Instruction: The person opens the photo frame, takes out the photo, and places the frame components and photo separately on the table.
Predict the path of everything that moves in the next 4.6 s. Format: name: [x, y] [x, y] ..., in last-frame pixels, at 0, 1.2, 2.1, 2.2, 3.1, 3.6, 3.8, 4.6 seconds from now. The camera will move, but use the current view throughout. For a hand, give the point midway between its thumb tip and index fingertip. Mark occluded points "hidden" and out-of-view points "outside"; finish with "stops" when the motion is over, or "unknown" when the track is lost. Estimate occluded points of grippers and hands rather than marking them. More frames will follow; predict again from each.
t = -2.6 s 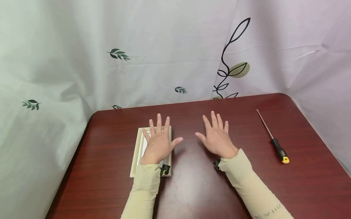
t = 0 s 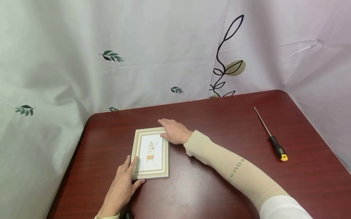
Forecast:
cream photo frame: [151, 152] [151, 152] [154, 152] [154, 152] [168, 148] [177, 146] [181, 145] [189, 143]
left hand: [136, 170] [136, 172] [139, 171] [140, 171] [154, 166] [165, 163] [168, 163] [177, 161]
right hand: [156, 128] [159, 132] [161, 131] [162, 131] [174, 127] [183, 125] [186, 125] [193, 119]

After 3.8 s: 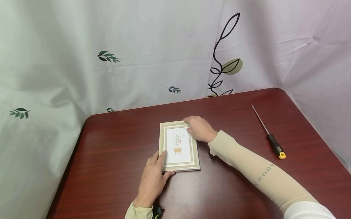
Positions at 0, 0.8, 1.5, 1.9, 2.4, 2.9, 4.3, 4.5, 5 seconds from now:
cream photo frame: [179, 145] [187, 143] [187, 142] [186, 141] [184, 140] stops
left hand: [166, 163] [175, 162] [174, 160] [172, 160] [169, 157] [164, 156] [187, 162] stops
right hand: [184, 125] [191, 118] [192, 115] [192, 115] [192, 115] [192, 116] [190, 116] [189, 116] [187, 117]

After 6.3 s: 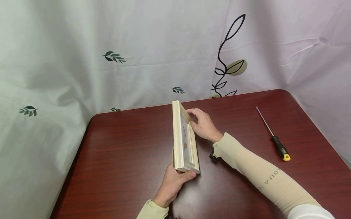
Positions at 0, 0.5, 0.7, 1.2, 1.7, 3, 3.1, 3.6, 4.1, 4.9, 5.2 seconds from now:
cream photo frame: [185, 138] [184, 141] [184, 140] [187, 140] [188, 139] [193, 138] [193, 138] [194, 138] [194, 138] [194, 142] [194, 144]
left hand: [191, 162] [189, 163] [191, 165] [193, 176] [193, 173] [185, 166] [184, 165] [182, 164] [180, 163] [177, 164] [176, 164]
right hand: [186, 117] [183, 112] [183, 109] [183, 111] [184, 109] [190, 103] [192, 103] [197, 104] [198, 107] [202, 115] [202, 117]

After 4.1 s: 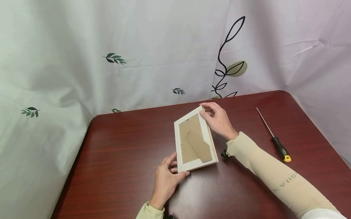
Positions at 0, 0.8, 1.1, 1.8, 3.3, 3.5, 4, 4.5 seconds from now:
cream photo frame: [195, 139] [194, 143] [195, 144] stops
left hand: [180, 164] [177, 165] [177, 165] [178, 165] [177, 144] [180, 146] stops
right hand: [198, 108] [202, 116] [203, 118] [204, 122] [247, 136] [260, 137] [272, 138] [276, 139]

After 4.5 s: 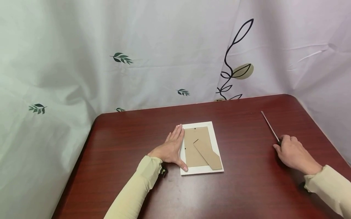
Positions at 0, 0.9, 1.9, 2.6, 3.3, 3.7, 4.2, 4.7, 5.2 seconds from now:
black and yellow screwdriver: [279, 142] [280, 139] [252, 146] [233, 154] [220, 156] stops
right hand: [282, 143] [287, 145] [252, 151] [232, 159] [220, 159] [218, 159] stops

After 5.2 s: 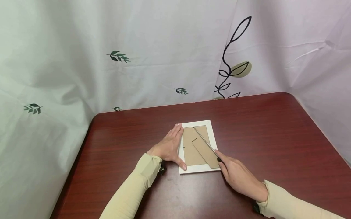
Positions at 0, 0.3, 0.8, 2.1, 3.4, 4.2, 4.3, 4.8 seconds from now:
black and yellow screwdriver: [217, 156] [216, 156] [217, 155] [217, 155] [217, 154] [217, 154] [217, 154] [220, 145]

